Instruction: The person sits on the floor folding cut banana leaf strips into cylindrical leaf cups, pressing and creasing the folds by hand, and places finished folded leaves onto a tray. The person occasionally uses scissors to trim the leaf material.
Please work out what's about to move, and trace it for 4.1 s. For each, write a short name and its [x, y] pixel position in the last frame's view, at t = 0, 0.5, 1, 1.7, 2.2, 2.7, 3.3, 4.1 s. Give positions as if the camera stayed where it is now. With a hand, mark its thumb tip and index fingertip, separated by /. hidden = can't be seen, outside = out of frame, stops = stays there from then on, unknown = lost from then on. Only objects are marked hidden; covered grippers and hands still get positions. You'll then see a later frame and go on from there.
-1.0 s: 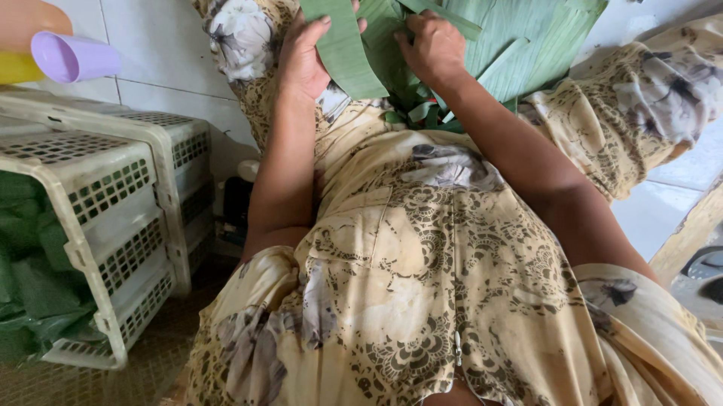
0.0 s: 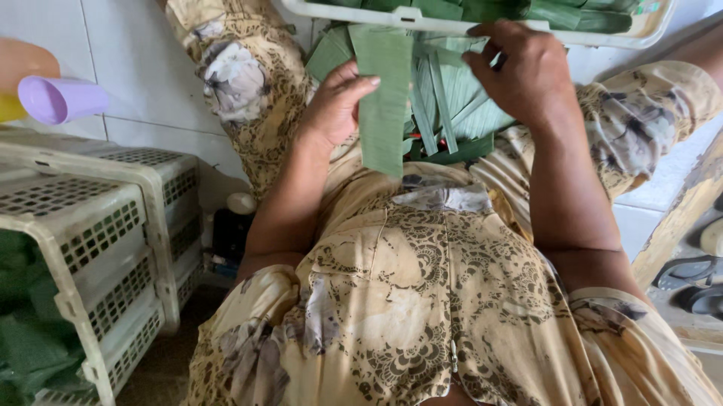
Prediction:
wide banana leaf strip: [382, 97] [411, 108] [418, 104] [408, 94] [414, 87] [412, 117] [461, 90] [463, 82]
dark green folded leaf packet: hidden hidden [480, 1] [412, 85] hidden hidden hidden hidden
left hand: [375, 80]/[389, 68] [403, 96]/[417, 87] [405, 93]/[416, 82] [399, 72]/[402, 64] [402, 90]/[415, 82] [402, 124]/[411, 113] [442, 91]/[431, 62] [396, 52]/[401, 31]

